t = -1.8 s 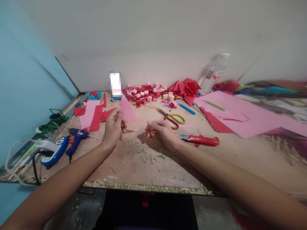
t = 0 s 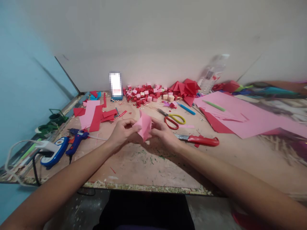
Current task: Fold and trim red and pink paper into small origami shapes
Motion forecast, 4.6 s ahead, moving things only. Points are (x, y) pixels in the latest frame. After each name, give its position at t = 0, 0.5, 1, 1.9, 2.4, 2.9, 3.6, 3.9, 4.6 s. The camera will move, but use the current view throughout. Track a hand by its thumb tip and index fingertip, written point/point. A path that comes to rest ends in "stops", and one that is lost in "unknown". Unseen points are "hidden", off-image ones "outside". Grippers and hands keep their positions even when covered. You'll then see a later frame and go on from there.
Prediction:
left hand: (142, 126)/(138, 129) (138, 123)/(133, 122) (138, 121)/(132, 121) (139, 125)/(137, 120) (137, 124)/(137, 120) unknown
right hand: (147, 133)/(141, 122) (148, 126)/(151, 129) (149, 126)/(150, 127) (147, 125)/(150, 129) (148, 124)/(145, 125) (146, 128)/(141, 121) (140, 136)/(139, 126) (138, 141)/(135, 124) (142, 130)/(140, 131)

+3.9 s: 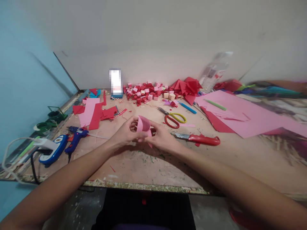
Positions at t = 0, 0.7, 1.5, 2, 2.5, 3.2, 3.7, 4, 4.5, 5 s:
small pink origami paper: (144, 127) (143, 130) (142, 133) (141, 134) (142, 135) (141, 141) (134, 132) (126, 119) (144, 126) (140, 131)
left hand: (149, 134)/(144, 123) (142, 123)/(139, 129) (142, 123)/(139, 130) (142, 123)/(140, 130) (143, 126)/(141, 132) (144, 128)/(143, 130) (134, 115)/(132, 118) (128, 113)/(129, 113) (142, 127)/(139, 127) (142, 122)/(140, 130)
right hand: (138, 140)/(135, 122) (142, 128)/(141, 130) (140, 133)/(144, 136) (142, 128)/(144, 134) (146, 125)/(145, 130) (141, 134)/(148, 143) (138, 136)/(142, 147) (140, 129)/(139, 140) (145, 124)/(150, 133) (142, 129)/(145, 138)

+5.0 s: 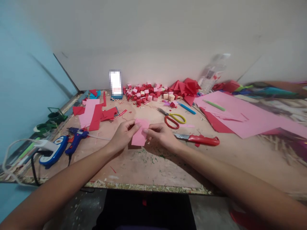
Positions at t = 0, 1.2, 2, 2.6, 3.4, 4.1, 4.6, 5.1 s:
small pink origami paper: (140, 132) (144, 138) (134, 129) (140, 133) (143, 128) (144, 123) (146, 123) (144, 127)
left hand: (143, 123)/(140, 131) (142, 127)/(141, 132) (129, 114)/(129, 119) (136, 119)/(135, 122) (144, 128)/(142, 131) (137, 125)/(137, 124) (141, 124)/(138, 122) (134, 122)/(136, 119)
right hand: (142, 130)/(145, 138) (146, 128)/(146, 133) (143, 131)/(143, 137) (144, 128)/(142, 125) (143, 129)/(141, 123) (150, 125)/(144, 116) (150, 127)/(147, 122) (151, 127)/(146, 123)

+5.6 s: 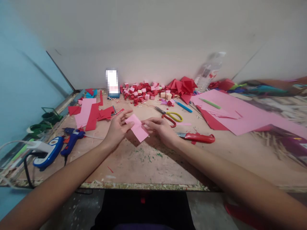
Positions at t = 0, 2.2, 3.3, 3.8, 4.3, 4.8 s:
small pink origami paper: (137, 128) (144, 132) (140, 132) (140, 132) (143, 128) (140, 128)
left hand: (135, 122)/(133, 112) (143, 122)/(139, 129) (138, 122)/(136, 131) (138, 122)/(136, 131) (140, 125)/(137, 132) (141, 124)/(138, 131)

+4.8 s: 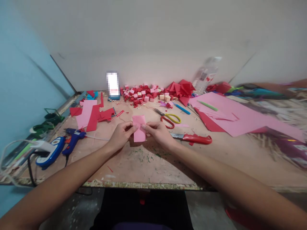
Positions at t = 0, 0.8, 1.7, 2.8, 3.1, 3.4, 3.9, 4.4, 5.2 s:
small pink origami paper: (139, 128) (136, 126) (139, 129) (141, 134) (141, 134) (141, 134) (141, 136) (142, 136) (139, 132)
left hand: (140, 125)/(137, 131) (135, 124)/(129, 131) (139, 126)/(136, 132) (141, 130)/(137, 137) (141, 130)/(137, 137) (141, 130)/(138, 137) (142, 131)/(137, 138) (142, 132)/(136, 139) (139, 127)/(135, 135)
right hand: (140, 125)/(143, 133) (136, 130)/(137, 138) (138, 129)/(138, 139) (141, 125)/(145, 138) (143, 123)/(144, 137) (143, 122)/(145, 136) (144, 121)/(144, 135) (145, 120)/(145, 134) (140, 128)/(143, 138)

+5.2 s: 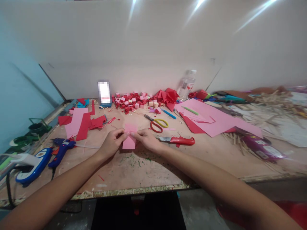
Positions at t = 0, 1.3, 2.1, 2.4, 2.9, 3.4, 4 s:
small pink origami paper: (130, 137) (125, 130) (127, 132) (127, 130) (128, 131) (130, 131) (126, 128)
left hand: (130, 133)/(126, 140) (124, 128)/(120, 136) (132, 135)/(126, 138) (130, 132)/(126, 137) (126, 130)/(127, 129) (128, 130)/(127, 129) (125, 127)/(125, 124)
right hand: (130, 133)/(133, 143) (127, 137)/(131, 146) (126, 145)/(122, 131) (127, 140)/(123, 133) (131, 133)/(130, 134) (133, 131)/(132, 134) (132, 129)/(130, 131)

